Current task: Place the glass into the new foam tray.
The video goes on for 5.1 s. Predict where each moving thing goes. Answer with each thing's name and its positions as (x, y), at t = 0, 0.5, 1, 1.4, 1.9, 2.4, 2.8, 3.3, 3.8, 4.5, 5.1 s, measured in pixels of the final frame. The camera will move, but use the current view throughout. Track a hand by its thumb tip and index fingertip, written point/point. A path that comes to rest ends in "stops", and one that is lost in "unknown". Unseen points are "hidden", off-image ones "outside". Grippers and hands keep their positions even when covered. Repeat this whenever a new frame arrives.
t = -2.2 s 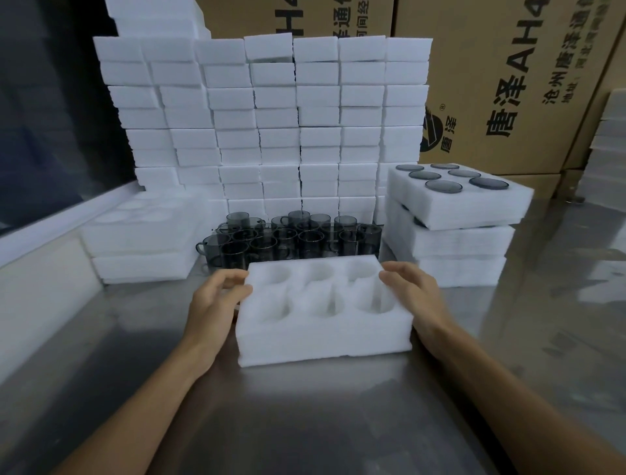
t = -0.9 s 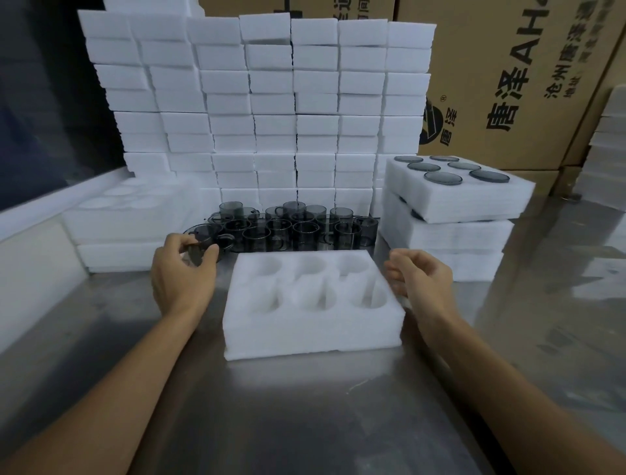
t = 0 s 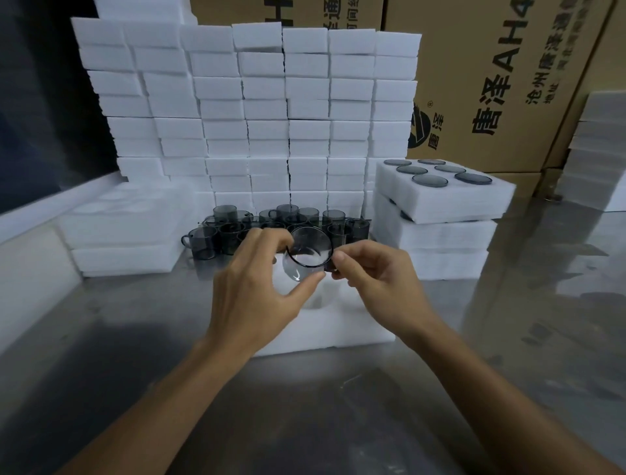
smoked glass cup with handle: (308, 252) (319, 251) (289, 232) (262, 230) (248, 232) (253, 251) (253, 253) (256, 257) stops
left hand: (321, 273)/(292, 247) (311, 238)/(315, 239) (286, 228)/(279, 211) (251, 233)/(251, 217) (242, 240)/(245, 219) (239, 261)/(246, 232) (240, 263)/(246, 233) (244, 248)/(252, 233) (243, 253)/(254, 237) (248, 266)/(256, 251) (206, 256)/(201, 236)
right hand: (334, 255)/(329, 259) (348, 239)/(340, 262) (308, 221)/(309, 226) (275, 216)/(278, 217) (272, 221)/(267, 216) (266, 252)/(270, 230) (262, 254)/(268, 237) (263, 252)/(272, 238) (259, 259)/(272, 251) (260, 269)/(272, 261) (292, 228)/(295, 231)

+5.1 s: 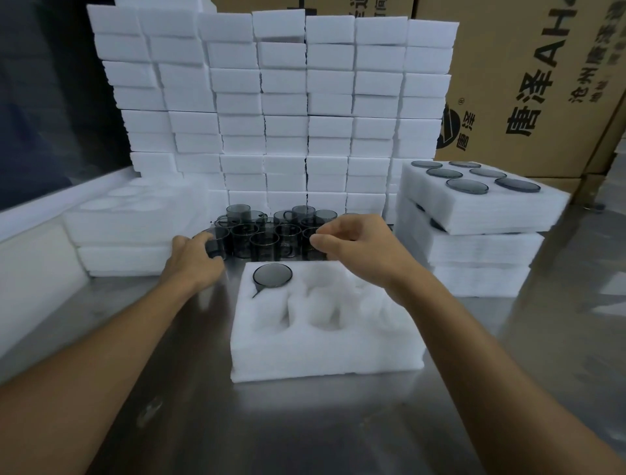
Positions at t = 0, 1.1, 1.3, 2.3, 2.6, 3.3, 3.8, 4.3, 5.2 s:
smoked glass cup with handle: (217, 243) (295, 227) (299, 225) (306, 241) (310, 237) (322, 240) (318, 257) (321, 263) (319, 274)
left hand: (217, 259)/(212, 238) (288, 249)/(280, 219) (291, 248)/(297, 203) (291, 216)/(304, 227) (305, 225)/(304, 228) (296, 241)/(300, 227) (310, 267)/(309, 242) (309, 269)/(305, 235) (309, 277)/(314, 256)
right hand: (311, 235)/(313, 238) (307, 255)/(304, 182) (307, 255)/(310, 191) (319, 230)/(328, 226) (320, 241)/(333, 222) (339, 233)/(333, 223) (319, 262)/(332, 236) (319, 265)/(331, 243) (317, 277)/(330, 270)

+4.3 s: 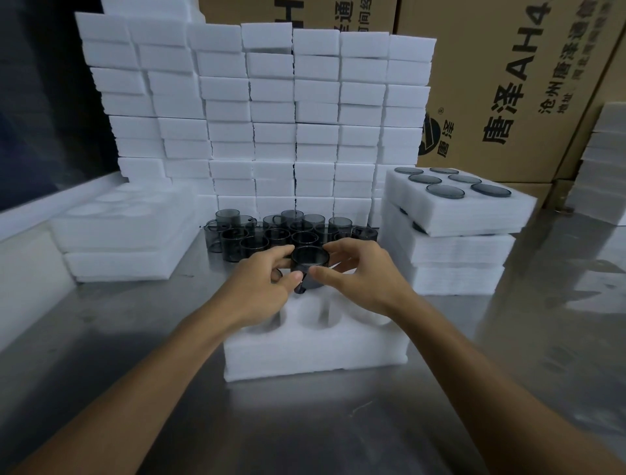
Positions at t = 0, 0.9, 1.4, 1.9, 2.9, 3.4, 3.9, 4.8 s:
smoked glass cup with handle: (306, 239) (306, 239) (305, 246) (314, 236) (334, 243) (347, 253) (355, 250) (365, 247)
left hand: (298, 271)/(295, 238) (299, 279)/(303, 258) (292, 273)/(292, 259) (294, 275)/(293, 257) (348, 235)/(337, 248) (354, 244)/(344, 257) (374, 270)/(339, 243) (337, 275)/(351, 241)
right hand: (309, 267)/(319, 246) (307, 279)/(318, 272) (301, 243)/(305, 235) (313, 236)/(321, 237) (355, 243)/(350, 226) (369, 238)/(356, 240) (365, 244)/(367, 236) (367, 259)/(378, 229)

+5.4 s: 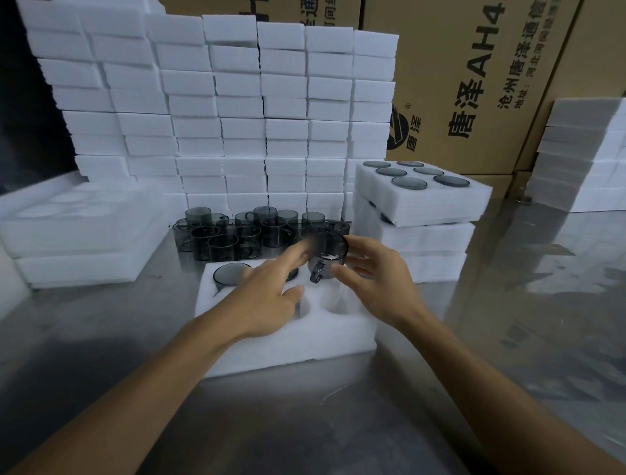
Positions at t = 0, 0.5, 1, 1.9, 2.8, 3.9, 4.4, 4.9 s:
smoked glass cup with handle: (327, 255) (325, 261) (321, 269) (311, 265) stops
smoked glass cup with handle: hidden hidden (316, 241) (317, 238) (275, 209) (269, 214) (266, 231) (251, 238)
left hand: (300, 285)/(310, 233) (302, 285)/(310, 239) (302, 284)/(311, 258) (263, 257)/(266, 243) (250, 244)/(259, 192) (255, 209)/(259, 217) (256, 243)/(263, 223) (253, 253)/(257, 218)
right hand: (332, 265)/(341, 237) (331, 264)/(340, 239) (328, 268)/(334, 254) (310, 248)/(318, 242) (271, 228)/(288, 225) (297, 195)/(273, 216) (295, 214)/(278, 217) (274, 237)/(274, 224)

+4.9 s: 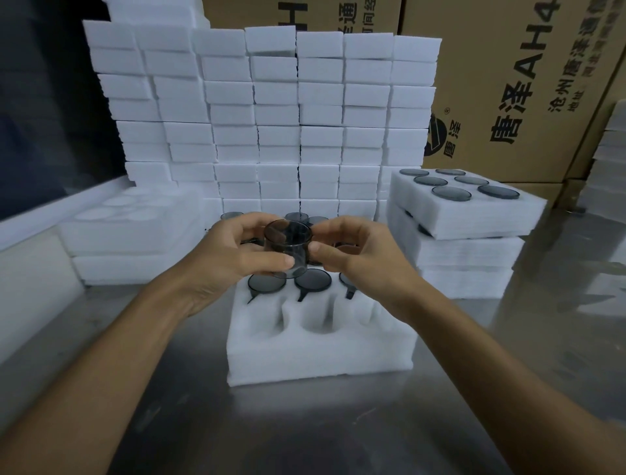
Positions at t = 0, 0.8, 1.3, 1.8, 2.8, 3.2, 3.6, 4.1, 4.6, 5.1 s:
smoked glass cup with handle: (288, 247) (265, 277) (262, 298) (260, 307) (262, 311) (266, 311) (265, 317) (266, 318) (254, 306) (255, 305)
left hand: (289, 263)/(294, 227) (277, 296)/(255, 254) (263, 297)/(257, 278) (257, 325)/(257, 279) (250, 316)/(261, 282) (259, 321)/(265, 283) (257, 326)/(266, 298) (262, 332)/(267, 303) (250, 316)/(256, 288) (235, 290)/(246, 272)
right hand: (310, 247)/(310, 234) (274, 278)/(279, 253) (270, 286)/(275, 282) (268, 307)/(271, 283) (269, 308)/(271, 290) (277, 315)/(274, 294) (272, 323)/(272, 299) (273, 326)/(273, 303) (261, 312)/(264, 291) (257, 254)/(264, 250)

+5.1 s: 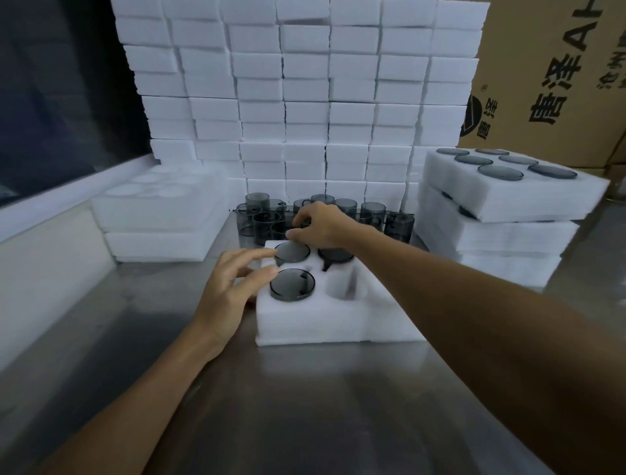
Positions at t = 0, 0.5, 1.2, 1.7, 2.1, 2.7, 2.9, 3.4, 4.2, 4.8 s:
smoked glass cup with handle: (303, 225) (296, 222) (321, 196) (323, 201) (331, 194) (328, 211) (329, 212) (339, 205) (348, 243) (352, 267)
left hand: (275, 269)/(281, 252) (272, 267)/(278, 254) (329, 236)/(301, 169) (320, 233)/(306, 177) (333, 224)/(324, 175) (323, 192)/(330, 215) (315, 189)/(328, 216) (324, 212)/(330, 215) (365, 267)/(324, 230) (357, 285)/(345, 243)
right hand: (287, 234)/(293, 231) (286, 228)/(292, 232) (329, 228)/(327, 220) (329, 236)/(331, 176) (328, 224)/(337, 176) (331, 232)/(334, 183) (343, 209)/(338, 186) (357, 186)/(340, 193) (347, 245)/(349, 220) (346, 263)/(352, 247)

